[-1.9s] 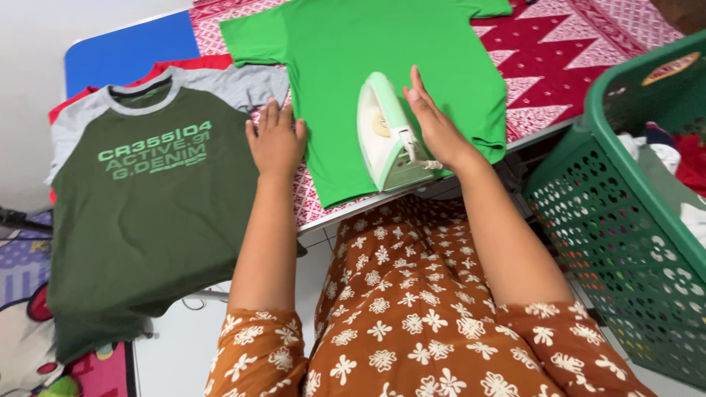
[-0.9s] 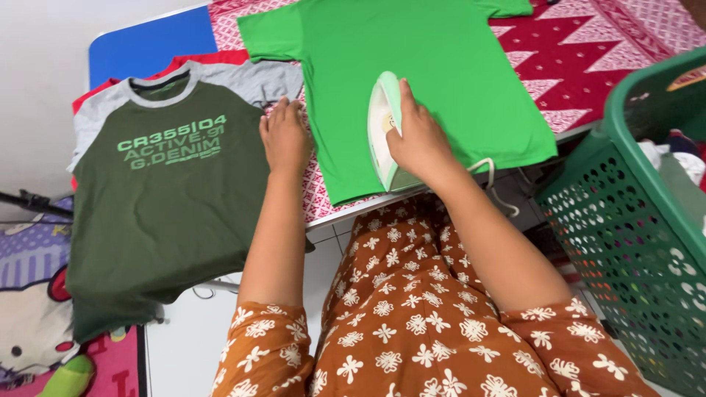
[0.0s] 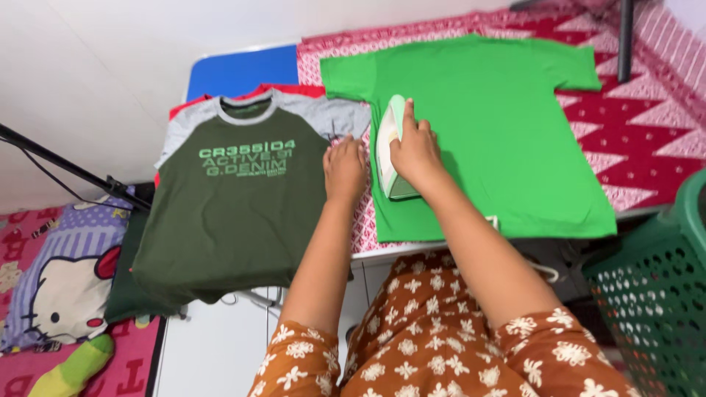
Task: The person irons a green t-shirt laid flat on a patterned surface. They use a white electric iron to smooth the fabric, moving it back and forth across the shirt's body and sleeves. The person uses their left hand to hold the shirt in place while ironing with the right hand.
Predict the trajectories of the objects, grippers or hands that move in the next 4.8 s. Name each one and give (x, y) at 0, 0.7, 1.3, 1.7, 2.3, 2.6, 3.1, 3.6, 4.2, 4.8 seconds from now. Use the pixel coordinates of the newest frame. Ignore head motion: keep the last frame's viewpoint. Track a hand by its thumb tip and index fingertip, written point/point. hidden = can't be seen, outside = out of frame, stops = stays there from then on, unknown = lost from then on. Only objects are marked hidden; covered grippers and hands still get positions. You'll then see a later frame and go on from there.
white and mint green electric iron: (397, 149) (403, 183) (436, 181) (517, 186) (529, 191) (541, 161) (543, 180) (545, 137) (543, 178) (538, 127)
left hand: (360, 149)/(359, 143) (365, 154)/(363, 144) (381, 167)/(382, 149) (379, 168)/(382, 151) (393, 165)/(397, 148) (425, 162)/(425, 140) (434, 166)/(432, 145) stops
right hand: (394, 142)/(413, 101) (400, 177)/(424, 132) (440, 179)/(454, 135) (524, 184)/(551, 137) (545, 189)/(568, 147) (552, 157)/(577, 116) (558, 180)/(580, 136) (561, 135)/(577, 92) (561, 177)/(581, 131) (550, 129)/(570, 79)

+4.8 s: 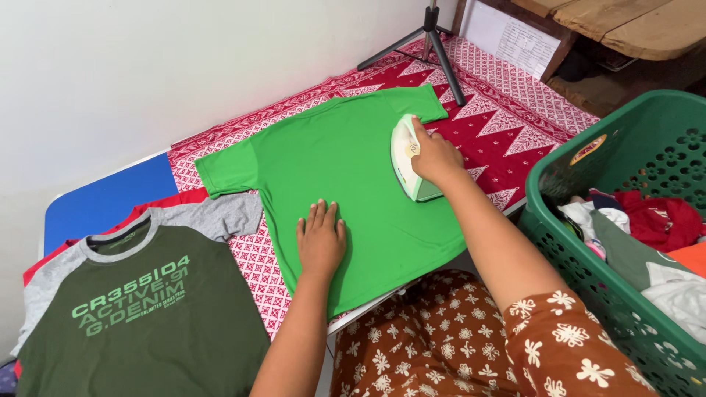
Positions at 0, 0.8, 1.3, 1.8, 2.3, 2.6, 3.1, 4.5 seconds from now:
white and mint green electric iron: (411, 158) (418, 182) (405, 153) (416, 186) (407, 161) (406, 157) (413, 178) (405, 162)
left hand: (339, 222)/(331, 203) (344, 222)/(332, 201) (342, 222)/(331, 201) (341, 221)/(331, 201) (340, 219)/(329, 200) (337, 217)/(327, 199) (347, 184)/(333, 166) (342, 188)/(328, 172)
right hand: (419, 159)/(416, 116) (428, 182)/(425, 139) (411, 154)/(410, 114) (424, 188)/(424, 142) (413, 162)/(412, 121) (411, 159)/(411, 118) (419, 181)/(418, 137) (411, 164)/(410, 120)

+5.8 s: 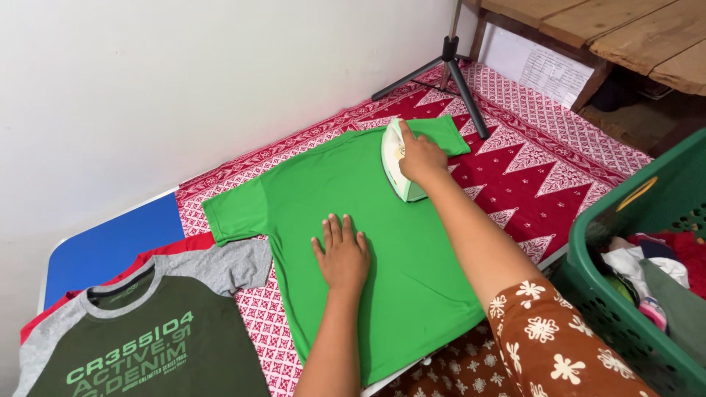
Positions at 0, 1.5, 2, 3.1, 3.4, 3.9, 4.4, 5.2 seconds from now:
white and mint green electric iron: (400, 160) (441, 223) (441, 223) (441, 223) (441, 223) (420, 206) (403, 166) (416, 224)
right hand: (407, 162)/(404, 120) (604, 83)/outside (497, 212)/(520, 176) (688, 119)/(691, 96) (488, 158)/(485, 142) (424, 204)/(429, 164) (404, 169)/(409, 130) (424, 227)/(425, 182)

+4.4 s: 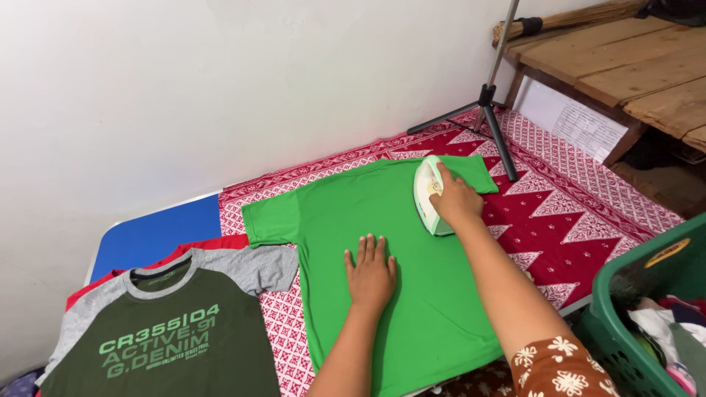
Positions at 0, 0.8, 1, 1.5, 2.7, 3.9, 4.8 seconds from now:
white and mint green electric iron: (432, 195) (441, 251) (440, 237) (438, 213) (400, 235) (443, 242) (472, 258)
left hand: (390, 259)/(379, 238) (390, 258)/(378, 237) (389, 257)/(376, 237) (375, 254)/(362, 235) (332, 269)/(321, 251) stops
right hand: (433, 198)/(441, 162) (448, 255)/(453, 212) (446, 240)/(451, 200) (440, 216)/(446, 178) (402, 231)/(404, 197) (451, 242)/(450, 205) (483, 260)/(483, 219)

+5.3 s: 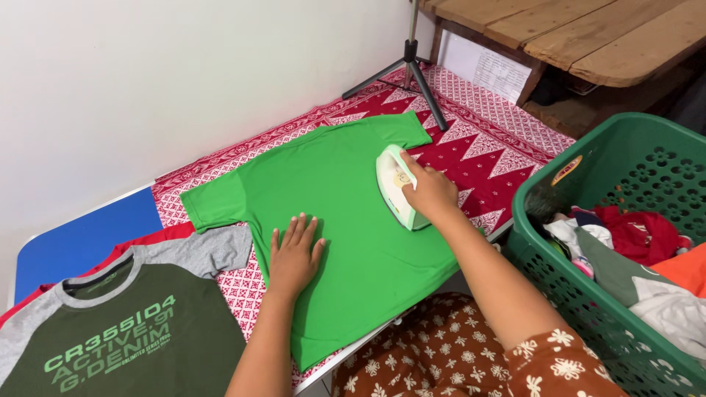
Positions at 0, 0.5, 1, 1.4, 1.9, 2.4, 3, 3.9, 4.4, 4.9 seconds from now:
white and mint green electric iron: (400, 186) (416, 219) (388, 182) (388, 175) (408, 207) (410, 214) (388, 177) (406, 216) (388, 180) (390, 179)
right hand: (408, 186)/(404, 150) (427, 223)/(422, 183) (398, 184)/(391, 148) (396, 176)/(390, 141) (420, 211)/(415, 172) (422, 217)/(416, 177) (397, 178)/(392, 143) (418, 221)/(413, 180) (397, 181)/(391, 144) (397, 182)/(392, 145)

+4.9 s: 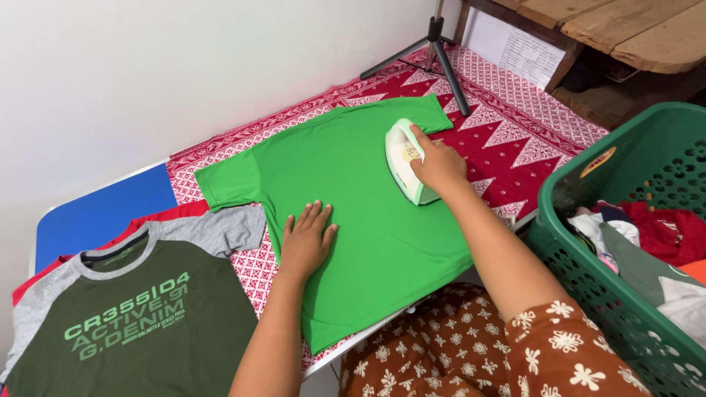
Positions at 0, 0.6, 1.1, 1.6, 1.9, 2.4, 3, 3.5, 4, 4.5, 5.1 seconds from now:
white and mint green electric iron: (409, 160) (429, 208) (414, 187) (403, 162) (409, 182) (424, 213) (401, 165) (393, 187) (390, 215) (393, 218) (394, 219)
right hand: (417, 163)/(414, 124) (441, 214)/(437, 168) (425, 190)/(420, 149) (410, 164)/(407, 125) (418, 187)/(414, 144) (436, 219)/(432, 174) (409, 167)/(406, 128) (403, 191)/(398, 150) (404, 219)/(387, 178) (407, 223)/(394, 179) (407, 223)/(395, 182)

